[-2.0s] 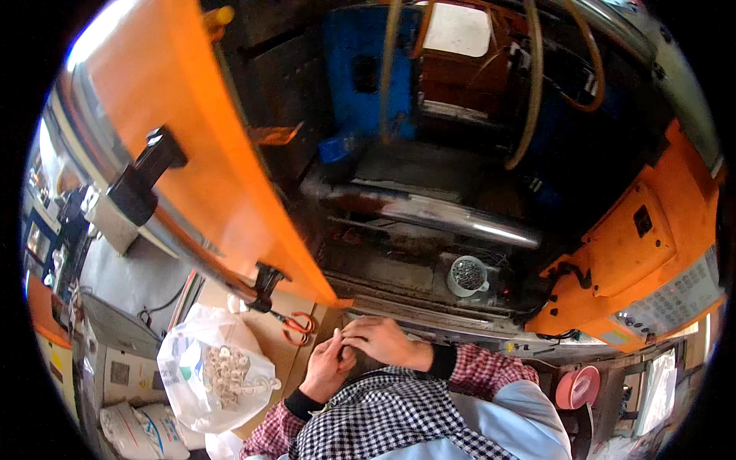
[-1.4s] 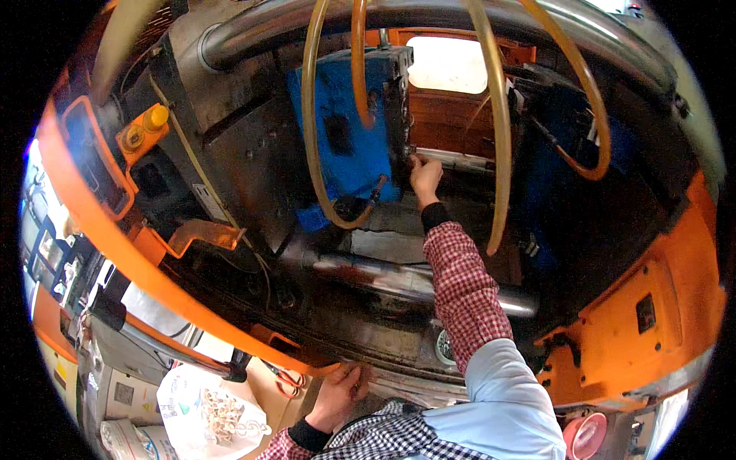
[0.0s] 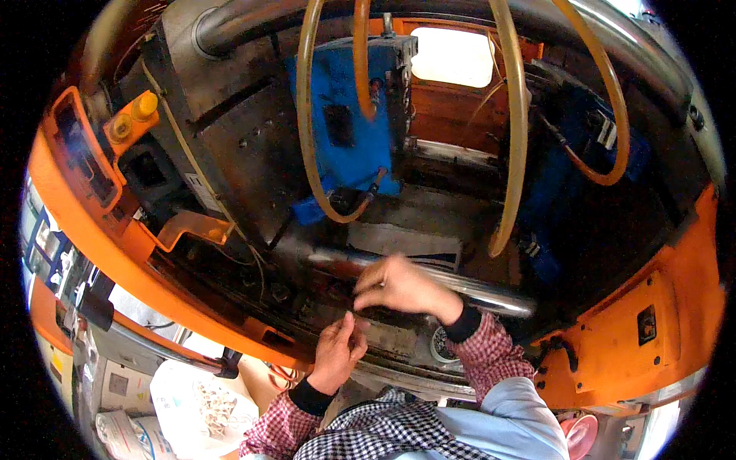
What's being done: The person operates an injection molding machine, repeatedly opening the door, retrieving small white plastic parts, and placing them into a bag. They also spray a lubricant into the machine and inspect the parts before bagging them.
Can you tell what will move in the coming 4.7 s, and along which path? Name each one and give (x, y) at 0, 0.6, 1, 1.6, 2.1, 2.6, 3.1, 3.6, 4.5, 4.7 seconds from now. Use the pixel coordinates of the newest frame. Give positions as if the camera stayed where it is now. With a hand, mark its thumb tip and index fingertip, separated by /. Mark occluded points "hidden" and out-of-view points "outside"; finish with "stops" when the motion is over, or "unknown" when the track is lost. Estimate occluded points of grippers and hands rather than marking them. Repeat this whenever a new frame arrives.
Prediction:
left hand: (350, 317)/(364, 329) (354, 319)/(380, 326) (344, 328)/(370, 337) (352, 322)/(364, 330) (359, 305)/(385, 322) (346, 326)/(374, 340) (337, 334)/(356, 348) (342, 335)/(358, 347) (417, 346)/(422, 343) (445, 338)/(450, 335)
right hand: (362, 292)/(363, 283) (422, 141)/(425, 139) (412, 121)/(417, 123) (415, 146)/(413, 131) (374, 318)/(374, 312) (424, 126)/(426, 126) (412, 103)/(421, 94) (412, 104)/(424, 92) (435, 350)/(428, 330) (459, 441)/(464, 430)

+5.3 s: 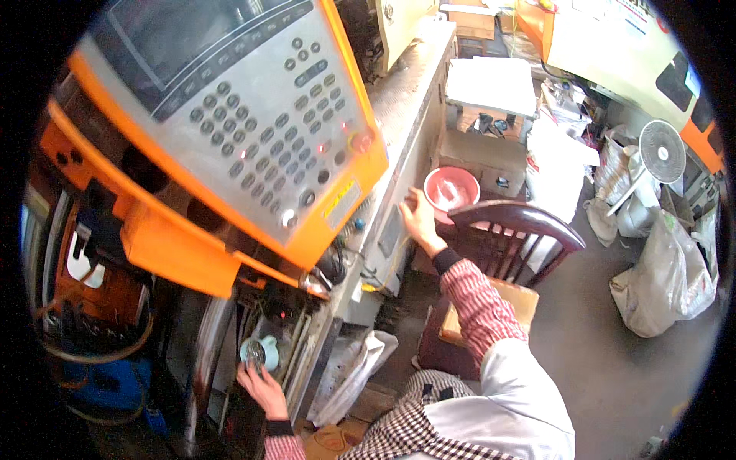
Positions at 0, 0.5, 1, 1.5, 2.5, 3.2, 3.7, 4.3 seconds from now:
aerosol spray can with red nozzle: hidden hidden (370, 273) (264, 422) (129, 281) (127, 284) (125, 285) (128, 280)
left hand: (261, 369)/(251, 361) (306, 407)/(290, 403) (341, 368)/(308, 348) (281, 426)/(230, 413) (111, 265)/(95, 264) (111, 268)/(95, 269) (110, 271)/(95, 270) (112, 265)/(97, 265)
right hand: (399, 207)/(410, 190) (372, 144)/(388, 126) (358, 294)/(373, 246) (294, 430)/(252, 395) (167, 257)/(165, 243) (164, 261)/(172, 245) (168, 256)/(169, 246) (164, 261)/(170, 248)

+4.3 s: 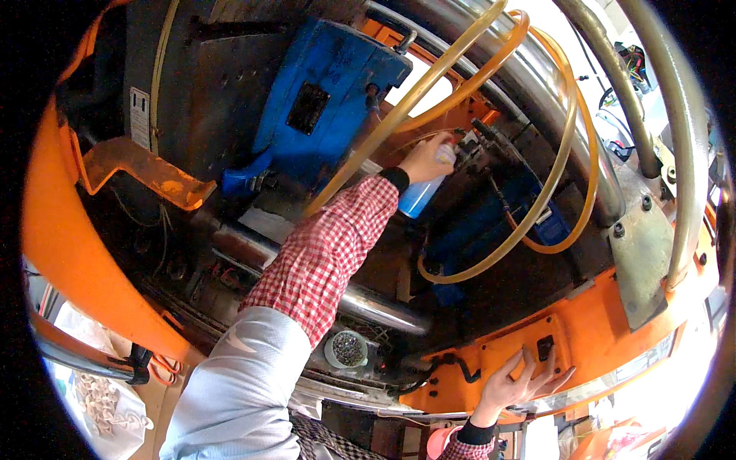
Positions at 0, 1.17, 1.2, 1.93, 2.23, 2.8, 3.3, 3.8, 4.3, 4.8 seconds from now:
orange sliding machine door: (81, 276) (81, 276) (81, 276) (81, 276) (81, 276) (81, 276) (72, 201) (91, 117) (225, 109) (376, 245)
aerosol spray can with red nozzle: (425, 184) (374, 402) (380, 417) (507, 410) hidden hidden hidden hidden hidden hidden
left hand: (450, 170)/(445, 138) (391, 430)/(387, 383) (394, 441)/(400, 397) (355, 424)/(378, 400) (321, 422)/(334, 397) (288, 394)/(289, 375) (118, 316)/(112, 313) (143, 341)/(142, 355) (268, 420)/(265, 415) (404, 447)/(396, 442)
right hand: (526, 350)/(527, 347) (345, 409)/(396, 394) (351, 414)/(400, 402) (492, 403)/(502, 413) (488, 391)/(495, 395) (462, 427)/(457, 432) (332, 389)/(341, 394) (369, 359)/(375, 357) (357, 398)/(363, 397) (346, 421)/(352, 425)

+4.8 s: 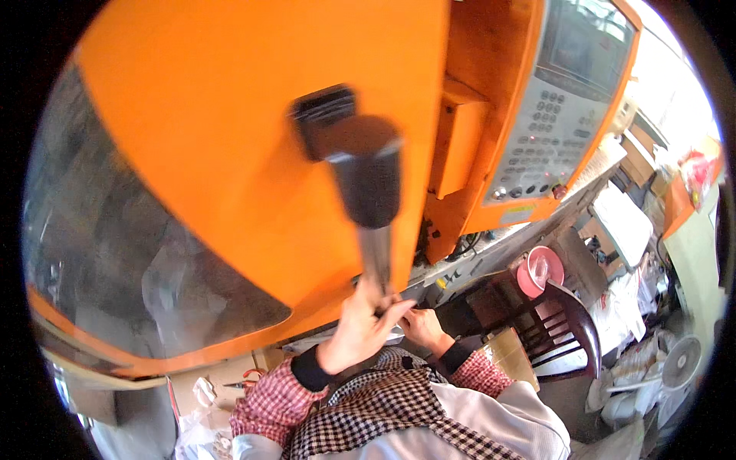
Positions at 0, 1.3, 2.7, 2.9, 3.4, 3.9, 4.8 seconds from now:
orange sliding machine door: (230, 172) (154, 388) stops
white plastic runner with molded parts: hidden (261, 457) outside outside outside outside outside
left hand: (404, 303)/(396, 302) (296, 413)/(289, 406) outside outside outside outside outside
right hand: (397, 316)/(405, 316) (268, 437)/(256, 432) outside outside outside outside outside

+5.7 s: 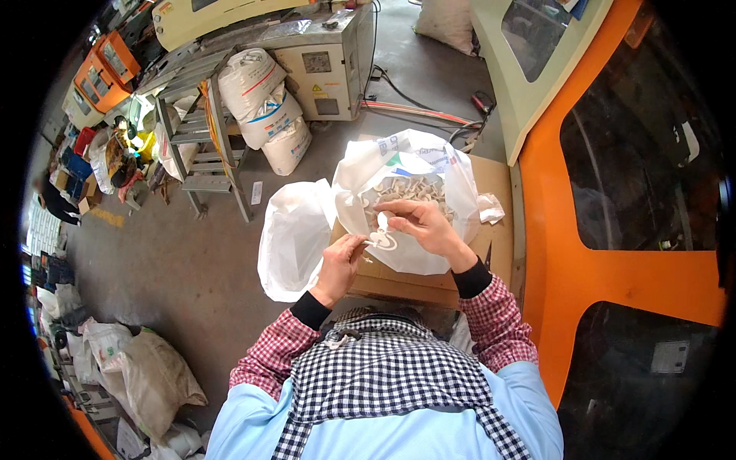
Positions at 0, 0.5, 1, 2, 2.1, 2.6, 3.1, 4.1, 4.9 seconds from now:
white plastic runner with molded parts: (381, 236) (383, 236) (383, 231) (356, 242) (353, 232) (369, 234) (397, 220) (371, 229) (300, 253)
small round white plastic part: hidden hidden hidden hidden hidden hidden hidden (391, 259) (418, 248)
left hand: (364, 245)/(366, 238) (361, 247)/(363, 239) (370, 251)/(367, 237) (373, 260)/(371, 248) (369, 254)/(371, 244) (363, 238)/(373, 236) (370, 246)/(374, 231) (367, 238)/(374, 239) (302, 262)/(307, 269)
right hand: (392, 222)/(379, 207) (398, 234)/(392, 216) (394, 243)/(394, 219) (383, 267)/(385, 248) (383, 265)/(385, 245) (395, 248)/(395, 245) (407, 194)/(403, 207) (390, 244)/(389, 246) (423, 240)/(420, 251)

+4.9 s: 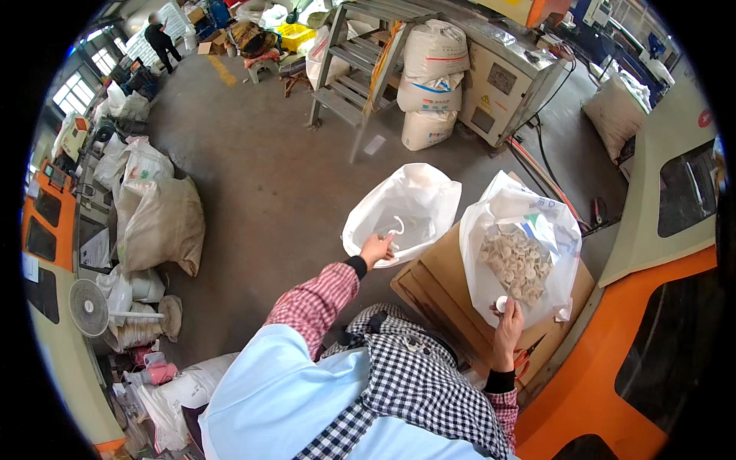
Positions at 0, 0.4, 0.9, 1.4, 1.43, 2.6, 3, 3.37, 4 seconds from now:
orange sliding machine door: (587, 437) hidden hidden hidden hidden outside outside outside hidden
small round white plastic part: (501, 304) (473, 289) (472, 286) (477, 302) (476, 300) hidden hidden hidden hidden
left hand: (393, 238)/(390, 246) (474, 280)/(471, 293) (472, 288)/(477, 288) (478, 301)/(475, 302) (479, 299)/(476, 303) (489, 333)/(480, 337) (481, 410)/(487, 412) outside outside
right hand: (511, 300)/(500, 306) (476, 290)/(480, 292) (474, 296)/(474, 293) (482, 308)/(481, 309) (484, 310)/(483, 310) unknown

